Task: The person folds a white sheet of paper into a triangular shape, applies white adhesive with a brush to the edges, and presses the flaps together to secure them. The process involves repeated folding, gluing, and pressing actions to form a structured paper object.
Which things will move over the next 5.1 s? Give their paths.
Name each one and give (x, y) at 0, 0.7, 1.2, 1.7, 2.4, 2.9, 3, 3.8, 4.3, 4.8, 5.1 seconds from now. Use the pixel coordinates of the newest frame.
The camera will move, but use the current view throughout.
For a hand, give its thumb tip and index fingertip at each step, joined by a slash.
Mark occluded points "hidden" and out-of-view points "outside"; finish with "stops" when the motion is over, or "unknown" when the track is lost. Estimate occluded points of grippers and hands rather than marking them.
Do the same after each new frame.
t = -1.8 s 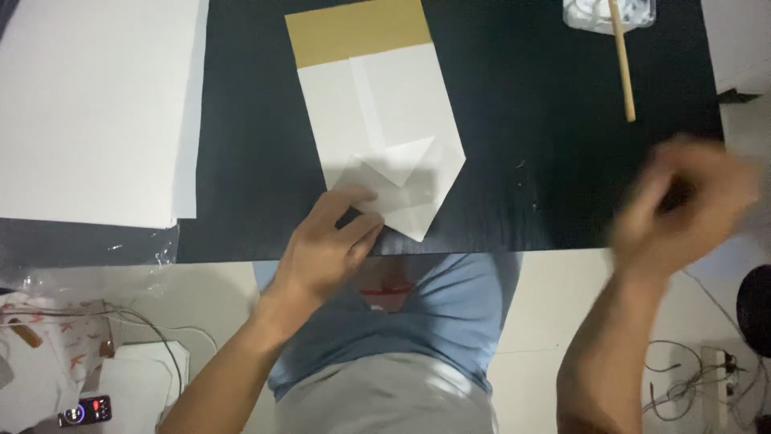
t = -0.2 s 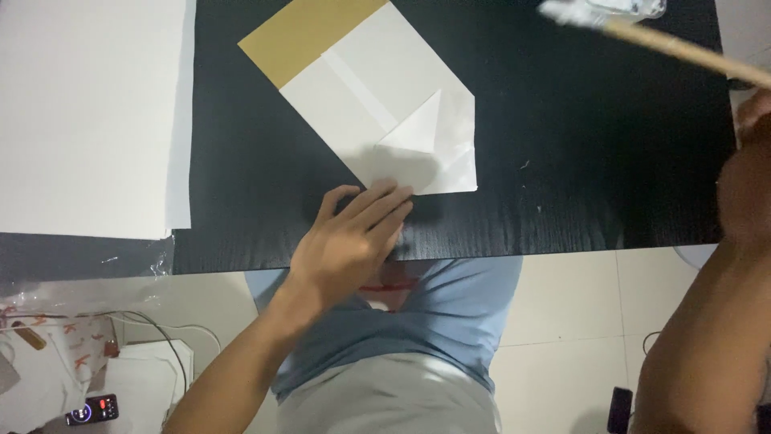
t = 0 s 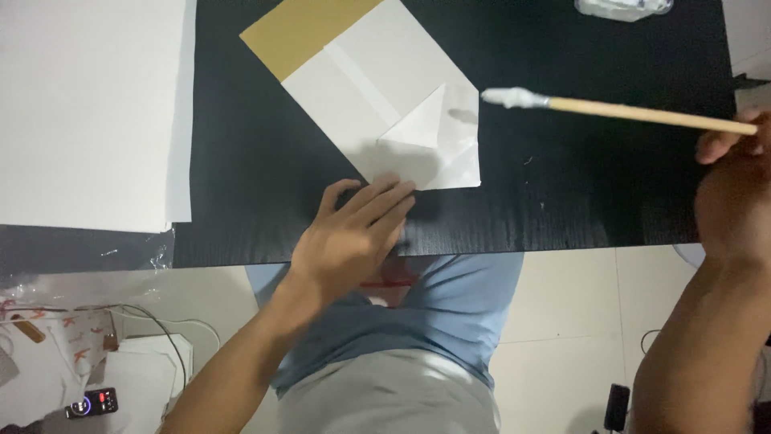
wooden glue brush: (632, 113) (628, 160) (603, 165) (614, 177) (609, 183) (646, 170) (643, 160) (626, 180) (610, 200) (649, 183) (646, 202)
right hand: (770, 129)/(734, 133) (723, 152)/(695, 145) (643, 153)/(633, 150) (661, 168)/(652, 160) (641, 171)/(630, 170) (728, 170)/(706, 161) (715, 162)/(701, 152) (695, 188)/(688, 175) (631, 187)/(622, 189) (694, 180)/(687, 176) (696, 201)/(692, 191)

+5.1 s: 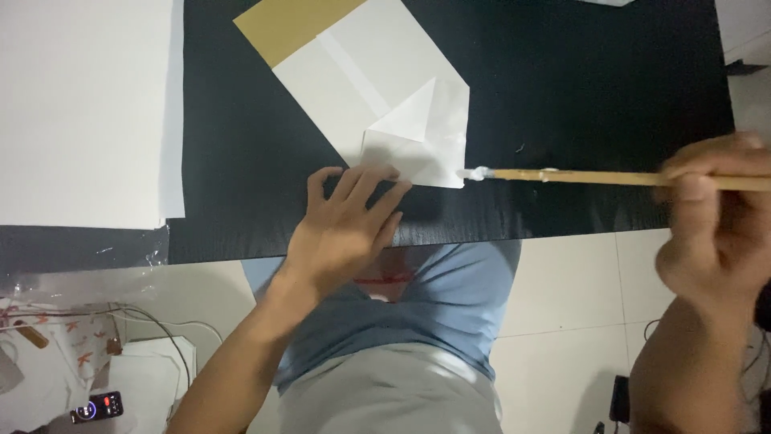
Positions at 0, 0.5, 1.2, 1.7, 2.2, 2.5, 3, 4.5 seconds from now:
white folded paper bag: (375, 96) (375, 97) (382, 117) (380, 167) (375, 163) (376, 163) (375, 163) (378, 157)
tan cardboard template: (295, 20) (300, 19) (335, 21) (361, 55) (356, 54) (359, 56) (355, 55) (360, 50)
wooden glue brush: (626, 178) (617, 186) (753, 57) (635, 31) (630, 27) stops
left hand: (396, 210)/(405, 187) (396, 210)/(403, 189) (413, 244)/(395, 209) (387, 255)/(362, 237) (391, 239)/(364, 232) (397, 241)/(372, 230) (392, 246)/(372, 227) (372, 241)/(390, 213)
right hand: (683, 181)/(679, 171) (678, 180)/(664, 174) (719, 72)/(719, 32) (634, 47)/outside (720, 100)/(733, 86) (501, 201)/(503, 181) (404, 219)/(406, 216) (427, 262)/(416, 243)

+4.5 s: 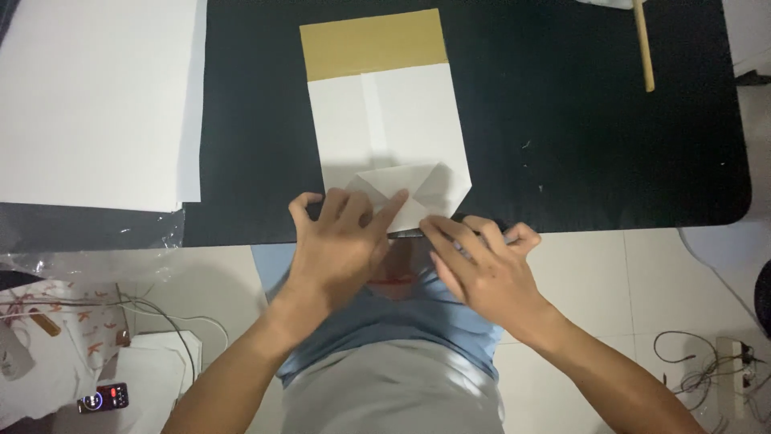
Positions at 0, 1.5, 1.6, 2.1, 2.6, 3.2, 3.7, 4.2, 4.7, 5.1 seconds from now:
white folded paper bag: (388, 148) (386, 151) (386, 151) (385, 151) (383, 150) (383, 159) (398, 194) (410, 179) (419, 136) (410, 131)
tan cardboard template: (373, 45) (367, 45) (369, 46) (370, 45) (366, 45) (363, 52) (370, 87) (385, 81) outside (339, 23)
left hand: (379, 231)/(398, 204) (379, 224)/(397, 204) (380, 222)/(399, 203) (385, 209)/(378, 157) (392, 210)/(383, 185) (399, 248)/(395, 222) (395, 292)/(407, 278) (388, 270)/(400, 259) (406, 229)/(404, 240) (431, 249)/(432, 239)
right hand: (434, 251)/(423, 232) (423, 227)/(422, 219) (428, 216)/(431, 203) (408, 204)/(404, 158) (404, 199)/(408, 186) (403, 235)/(402, 216) (455, 260)/(440, 252) (481, 234)/(481, 241) (472, 234)/(522, 169) (456, 211)/(448, 219)

